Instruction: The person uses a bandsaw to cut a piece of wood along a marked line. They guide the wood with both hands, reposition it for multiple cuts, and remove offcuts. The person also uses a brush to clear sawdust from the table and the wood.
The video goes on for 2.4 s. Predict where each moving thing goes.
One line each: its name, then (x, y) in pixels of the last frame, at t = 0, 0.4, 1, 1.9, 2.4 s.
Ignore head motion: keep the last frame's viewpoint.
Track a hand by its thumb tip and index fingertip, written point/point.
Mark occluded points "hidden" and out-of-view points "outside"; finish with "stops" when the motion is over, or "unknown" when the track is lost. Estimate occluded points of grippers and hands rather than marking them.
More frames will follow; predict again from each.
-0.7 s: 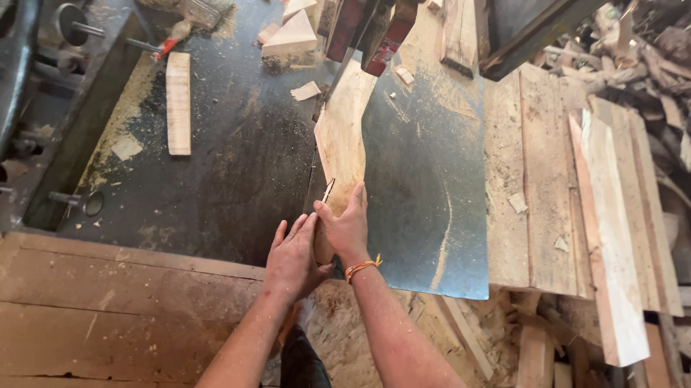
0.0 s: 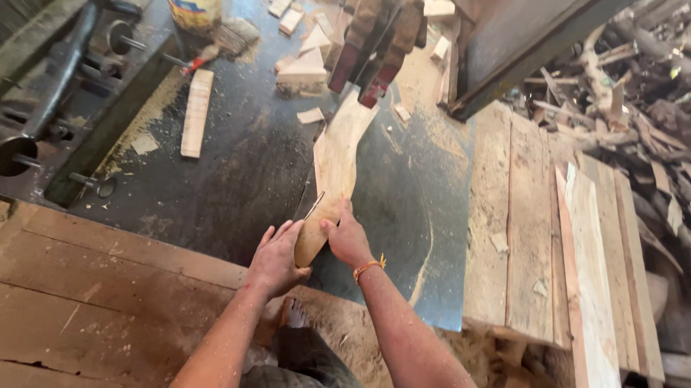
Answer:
left hand: (308, 271)/(299, 220) (307, 266)/(295, 216) (300, 263)/(293, 215) (295, 259)/(292, 210) (281, 254)/(278, 205)
right hand: (324, 221)/(347, 196) (322, 217)/(344, 193) (324, 216)/(346, 189) (322, 205)/(342, 186) (309, 203)/(331, 185)

